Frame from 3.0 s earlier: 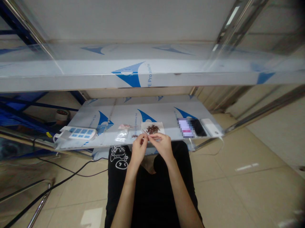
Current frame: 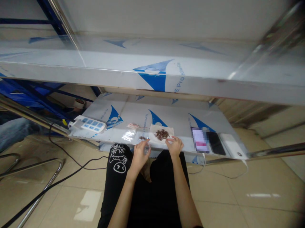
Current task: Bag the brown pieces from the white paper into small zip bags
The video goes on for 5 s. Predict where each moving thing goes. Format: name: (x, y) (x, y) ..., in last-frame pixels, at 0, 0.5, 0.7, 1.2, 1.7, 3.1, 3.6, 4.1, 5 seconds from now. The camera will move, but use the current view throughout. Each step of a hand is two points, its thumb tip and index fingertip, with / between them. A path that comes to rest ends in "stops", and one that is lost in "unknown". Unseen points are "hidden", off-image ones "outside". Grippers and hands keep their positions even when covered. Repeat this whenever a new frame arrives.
small clear zip bag: (147, 149) (152, 149) (156, 150) (157, 150) (148, 148) (154, 151) (150, 152) stops
left hand: (149, 149)/(151, 140) (152, 150)/(154, 143) (154, 151)/(158, 144) (154, 152)/(160, 148) (150, 148)/(151, 141) (154, 150)/(156, 143) (146, 142)/(147, 135) (147, 141)/(146, 137) (152, 147)/(154, 142)
right hand: (168, 140)/(168, 140) (161, 147)/(161, 147) (159, 154)/(159, 153) (157, 152)/(155, 152) (166, 144)/(165, 142) (153, 147)/(154, 147) (170, 143)/(170, 139) (170, 138)/(170, 135) (159, 146)/(159, 144)

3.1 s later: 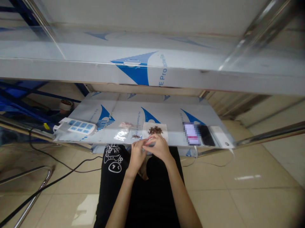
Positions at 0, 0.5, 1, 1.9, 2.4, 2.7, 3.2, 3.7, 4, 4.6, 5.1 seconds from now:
small clear zip bag: (147, 149) (142, 150) (140, 148) (143, 148) (140, 149) (139, 149) (139, 149) (140, 147) (145, 148) (142, 147) (148, 151)
left hand: (147, 147)/(149, 140) (137, 140)/(138, 133) (139, 139)/(138, 135) (145, 145)/(147, 139) (140, 140)/(140, 135) (137, 139)/(137, 135) (140, 141)/(139, 136) (146, 145)/(145, 139) (147, 149)/(150, 143) (148, 146)/(148, 142) (151, 151)/(155, 146)
right hand: (145, 145)/(147, 145) (163, 139)/(164, 135) (163, 134)/(163, 132) (151, 143)/(152, 141) (159, 133)/(158, 134) (161, 138)/(161, 134) (159, 132)/(162, 131) (154, 134)/(154, 133) (146, 146)/(145, 143) (162, 135)/(162, 135) (151, 149)/(150, 150)

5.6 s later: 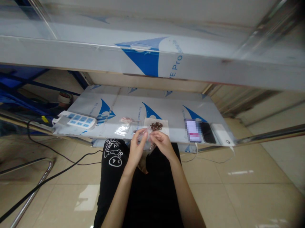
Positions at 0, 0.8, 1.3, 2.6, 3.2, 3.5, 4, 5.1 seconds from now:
small clear zip bag: (148, 141) (149, 142) (155, 143) (156, 145) (156, 143) (158, 143) (159, 145) (138, 128)
left hand: (146, 134)/(147, 131) (144, 135)/(147, 137) (150, 137)/(150, 138) (152, 141)/(153, 141) (149, 141)/(150, 140) (148, 140)/(151, 139) (154, 141)/(154, 141) (134, 124)/(136, 120)
right hand: (151, 138)/(150, 137) (154, 136)/(152, 136) (157, 137)/(156, 138) (157, 140)/(155, 141) (156, 140)/(153, 140) (157, 138)/(155, 142) (156, 140)/(156, 142) (165, 139)/(165, 135)

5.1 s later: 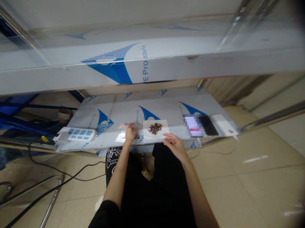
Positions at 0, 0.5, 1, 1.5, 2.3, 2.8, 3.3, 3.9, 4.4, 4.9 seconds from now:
small clear zip bag: hidden hidden hidden (123, 136) (123, 136) (149, 147) (151, 149) (152, 148) (153, 146) (151, 140)
left hand: (133, 129)/(135, 124) (138, 133)/(135, 127) (137, 139)/(143, 134) (133, 133)/(132, 130) (117, 134)/(120, 132) (145, 140)/(147, 140) (153, 144)/(150, 151) (152, 145)/(152, 151) (152, 146)/(153, 154) (150, 145)/(153, 149)
right hand: (163, 140)/(163, 136) (165, 136)/(166, 133) (166, 135)/(166, 134) (165, 136)/(165, 135) (161, 138)/(160, 135) (155, 146)/(152, 144) (155, 145)/(153, 142) (155, 147)/(152, 148) (153, 150)/(152, 145) (154, 147)/(153, 144)

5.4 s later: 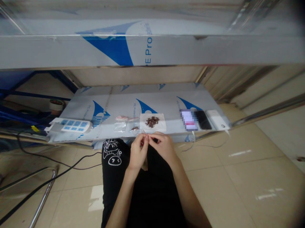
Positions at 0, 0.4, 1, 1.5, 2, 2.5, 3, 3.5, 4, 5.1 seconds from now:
small clear zip bag: (147, 136) (147, 137) (143, 141) (144, 144) (144, 145) (141, 143) (135, 141) (136, 141) (145, 137) (133, 138)
left hand: (149, 137)/(150, 140) (147, 138)/(149, 142) (145, 139)/(146, 143) (146, 143)/(146, 146) (147, 149)/(149, 137) (145, 146)/(144, 134) (140, 144)/(138, 133) (141, 141)/(139, 135) (146, 137)/(147, 129) (136, 134)/(136, 128)
right hand: (150, 137)/(146, 136) (151, 137)/(147, 138) (148, 138)/(145, 136) (147, 142)/(143, 137) (144, 148)/(143, 143) (152, 131)/(149, 133) (153, 123)/(153, 122) (153, 122)/(154, 122) (152, 135)/(151, 134) (158, 128)/(158, 127)

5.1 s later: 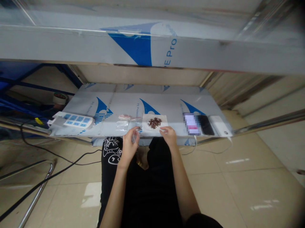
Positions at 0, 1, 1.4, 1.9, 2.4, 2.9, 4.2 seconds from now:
small clear zip bag: (136, 137) (143, 141) (144, 141) (139, 146) (136, 147) (139, 148) (143, 145)
left hand: (139, 134)/(139, 128) (147, 139)/(147, 135) (148, 139)/(148, 134) (134, 132)/(135, 129) (134, 132)/(135, 132) (135, 133)/(137, 132) (151, 148)/(153, 146)
right hand: (161, 130)/(160, 128) (151, 135)/(152, 134) (150, 135)/(148, 135) (161, 131)/(162, 127) (158, 125)/(160, 125) (159, 125)/(160, 125) (147, 144)/(143, 144)

